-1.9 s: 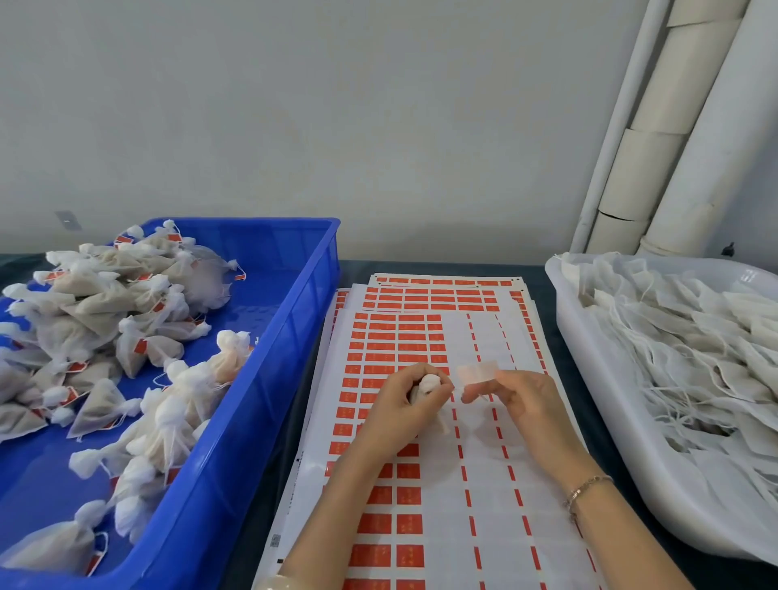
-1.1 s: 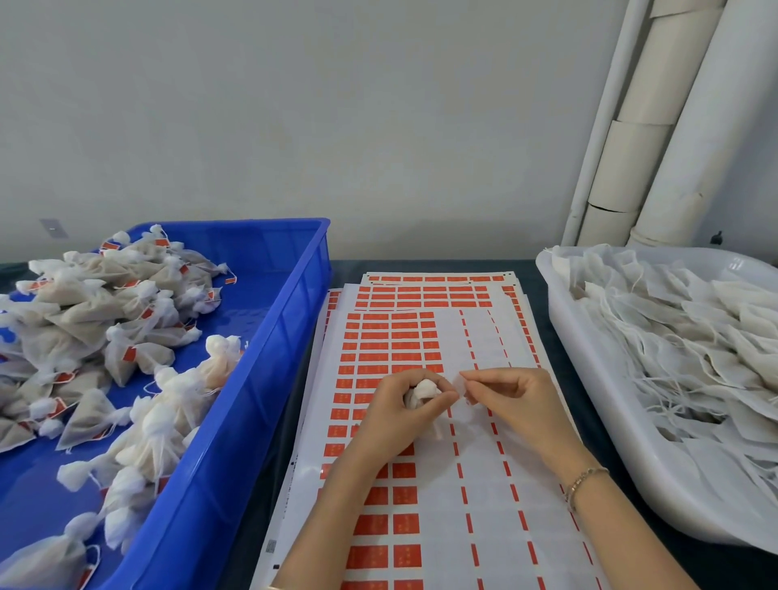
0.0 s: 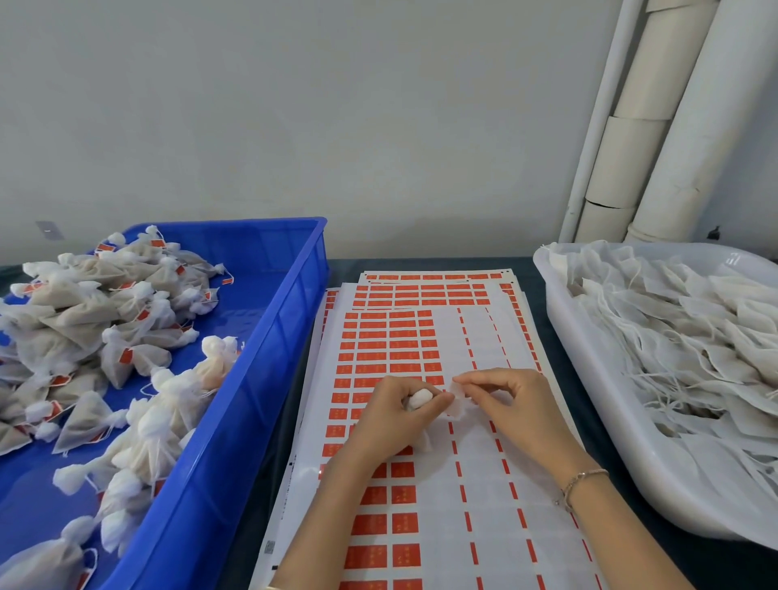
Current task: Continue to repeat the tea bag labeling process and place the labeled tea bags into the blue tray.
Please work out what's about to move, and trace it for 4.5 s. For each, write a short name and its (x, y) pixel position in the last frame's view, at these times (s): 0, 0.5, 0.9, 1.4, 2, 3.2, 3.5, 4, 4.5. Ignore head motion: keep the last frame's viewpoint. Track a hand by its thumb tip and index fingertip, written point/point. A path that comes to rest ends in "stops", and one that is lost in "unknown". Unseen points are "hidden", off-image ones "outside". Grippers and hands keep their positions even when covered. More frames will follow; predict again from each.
white drawstring tea bag: (421, 404) (414, 401) (411, 409) (411, 411) (416, 407) (428, 410) (406, 432) (70, 378) (150, 371)
red sticker label: (456, 394) (447, 386) (440, 387) (440, 384) (447, 391) (448, 399) hidden hidden hidden
left hand: (450, 389)/(452, 399) (439, 379)/(434, 403) (431, 369)/(428, 394) (431, 366)/(424, 395) (442, 370)/(445, 393) (435, 387)/(430, 382) (419, 410)/(413, 388) (117, 335)/(129, 324) (153, 361)/(169, 330)
right hand: (458, 388)/(454, 372) (457, 388)/(453, 369) (452, 395)/(448, 372) (444, 403)/(436, 380) (444, 387)/(444, 364) (443, 388)/(442, 372) (413, 414)/(408, 391) (121, 340)/(142, 324) (210, 388)/(203, 384)

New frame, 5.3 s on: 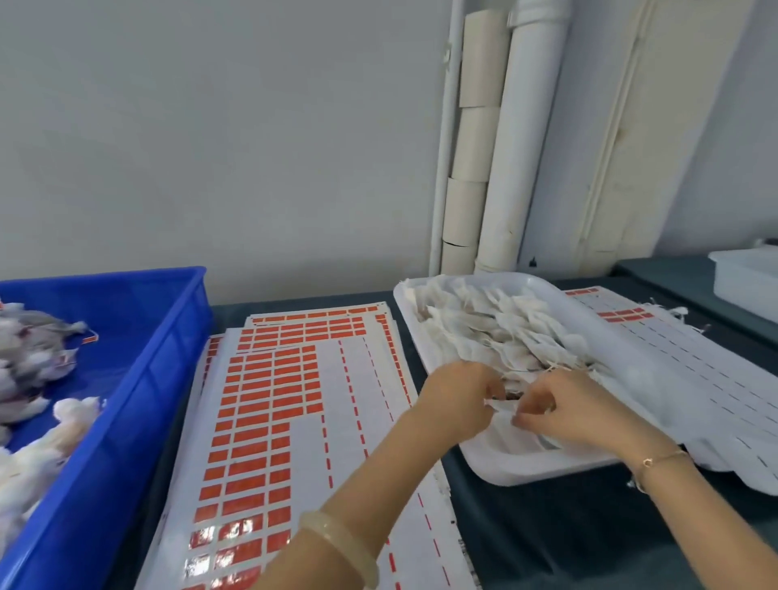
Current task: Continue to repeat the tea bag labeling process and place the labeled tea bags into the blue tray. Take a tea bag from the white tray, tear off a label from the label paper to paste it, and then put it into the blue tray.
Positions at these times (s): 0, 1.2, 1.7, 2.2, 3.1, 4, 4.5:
white drawstring tea bag: (504, 406) (382, 383) (471, 317) (509, 385) (310, 454) (309, 464) (311, 457)
flat white tea bag: hidden hidden (465, 377) (503, 424) (483, 397) stops
left hand: (488, 400)/(502, 389) (363, 340)/(366, 339) (454, 278)/(461, 282) (478, 346)/(486, 346) (315, 405)/(308, 405) (314, 412)/(318, 418) (309, 410)/(315, 420)
right hand: (509, 425)/(519, 425) (383, 326)/(377, 328) (482, 265)/(475, 266) (513, 354)/(508, 351) (322, 408)/(320, 402) (321, 415)/(319, 411) (350, 396)/(349, 394)

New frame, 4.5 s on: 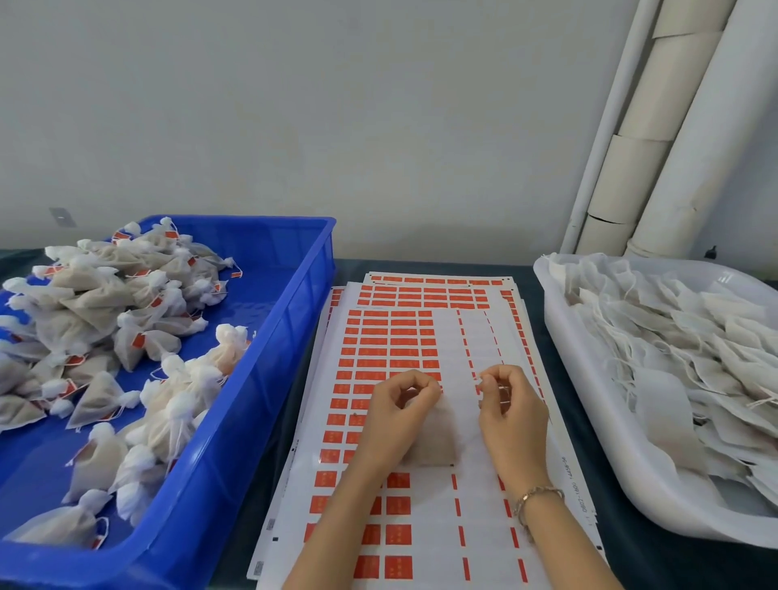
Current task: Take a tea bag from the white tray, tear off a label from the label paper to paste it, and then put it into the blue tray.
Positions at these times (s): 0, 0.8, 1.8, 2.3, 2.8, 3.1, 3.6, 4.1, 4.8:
white drawstring tea bag: (433, 432) (438, 408) (432, 382) (434, 395) (434, 404) (426, 405) (430, 410) (430, 405) (428, 421)
left hand: (435, 382)/(443, 395) (438, 386)/(455, 386) (441, 393)/(442, 377) (428, 375)/(449, 386) (432, 380)/(438, 382) (425, 376)/(435, 382) (435, 385)/(437, 395) (426, 379)/(437, 385) (440, 389)/(450, 395)
right hand: (480, 376)/(480, 374) (524, 362)/(510, 359) (430, 399)/(432, 392) (445, 383)/(435, 382) (452, 383)/(455, 369) (443, 392)/(446, 391) (447, 404)/(446, 392) (444, 405)/(443, 386) (438, 410)/(441, 391)

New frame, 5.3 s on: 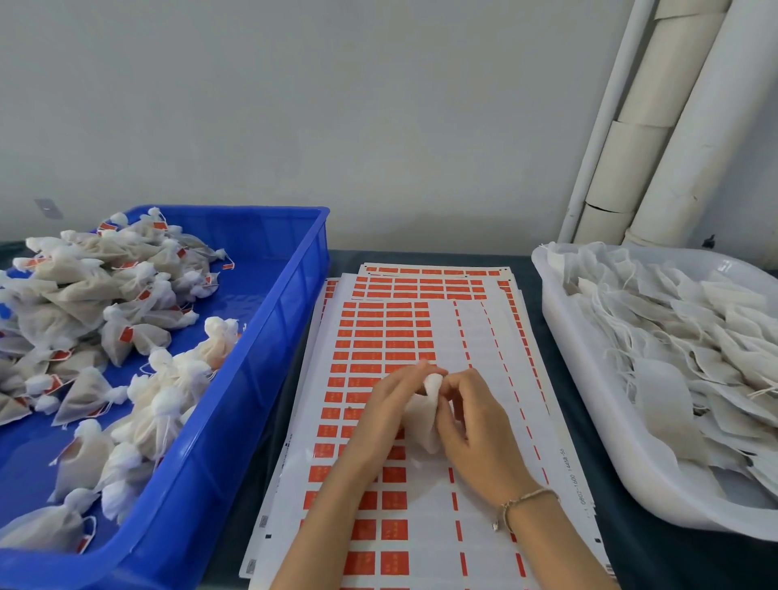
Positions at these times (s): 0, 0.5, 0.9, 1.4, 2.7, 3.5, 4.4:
left hand: (432, 363)/(447, 367) (435, 377)/(444, 378) (420, 375)/(429, 374) (421, 371)/(433, 378) (443, 388)/(438, 372) (438, 381)/(444, 383) (399, 343)/(410, 332)
right hand: (422, 401)/(433, 388) (442, 389)/(451, 393) (457, 393)/(468, 388) (427, 393)/(430, 388) (445, 390)/(447, 384) (452, 385)/(454, 379) (430, 390)/(432, 342)

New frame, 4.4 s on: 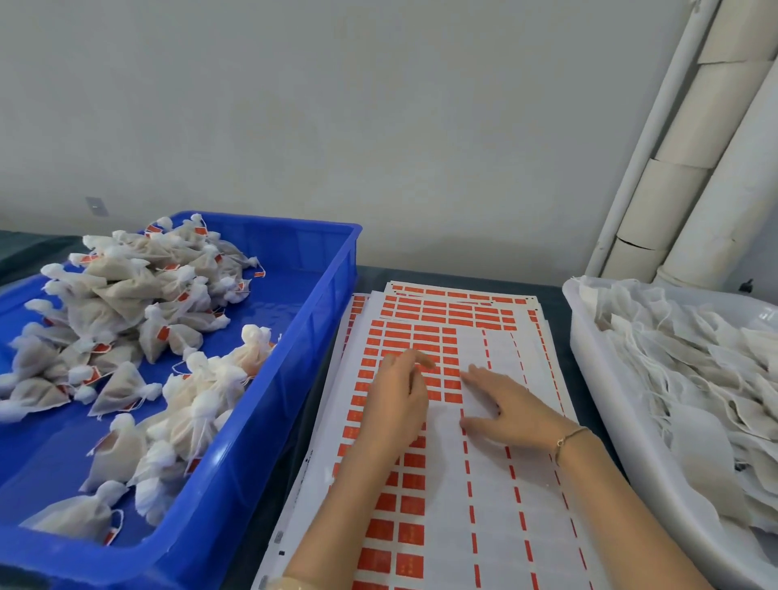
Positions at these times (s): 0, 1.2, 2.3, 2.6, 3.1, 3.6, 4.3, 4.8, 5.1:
red sticker label: (452, 398) (452, 398) (452, 398) (452, 400) (450, 399) (448, 397) (444, 396) (432, 395) (425, 392)
left hand: (426, 365)/(437, 354) (463, 412)/(455, 388) (460, 405)/(455, 387) (464, 401)/(463, 389) (459, 397)/(460, 391) (458, 391)/(457, 390) (450, 386)/(450, 390) (434, 376)/(432, 387) (423, 369)/(421, 379)
right hand: (453, 415)/(456, 366) (457, 421)/(462, 380) (466, 411)/(461, 389) stops

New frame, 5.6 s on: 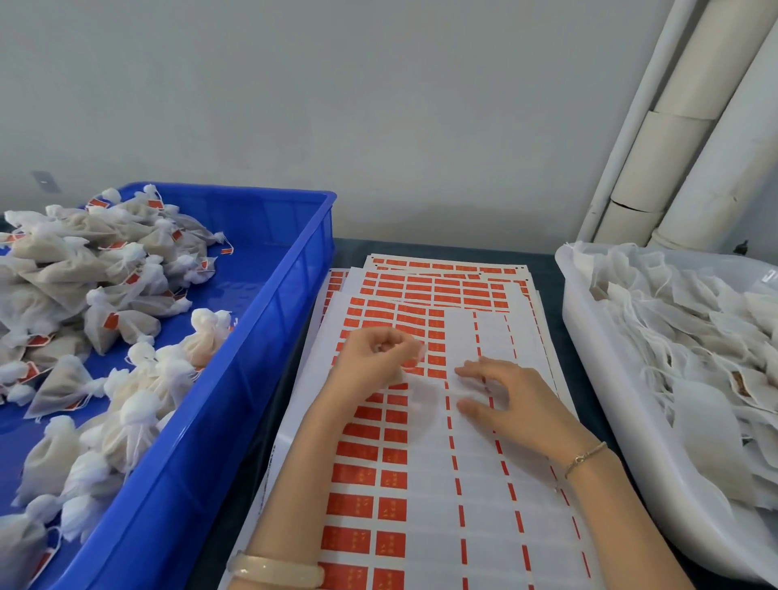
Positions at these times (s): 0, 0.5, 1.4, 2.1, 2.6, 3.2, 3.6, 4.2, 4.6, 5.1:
white drawstring tea bag: hidden hidden (412, 394) (415, 391) (434, 396) (427, 376) (432, 379) (426, 382) stops
red sticker label: (413, 353) (455, 371) (467, 387) (476, 390) (485, 367) (474, 369) (475, 369) (473, 371) (466, 356) (468, 358)
left hand: (420, 334)/(417, 344) (453, 364)/(451, 363) (440, 353)/(444, 356) (440, 364)/(440, 367) (472, 388)/(476, 387) (472, 363)/(470, 365) (477, 363)/(473, 364) (466, 362)/(466, 361) stops
right hand: (450, 396)/(449, 364) (457, 370)/(456, 344) (457, 380)/(447, 376) (468, 379)/(458, 371) (487, 350)/(490, 339) (472, 351)/(479, 339) (476, 349)/(482, 338) (476, 347)/(483, 337) (477, 338)/(472, 328) (469, 356)/(474, 337)

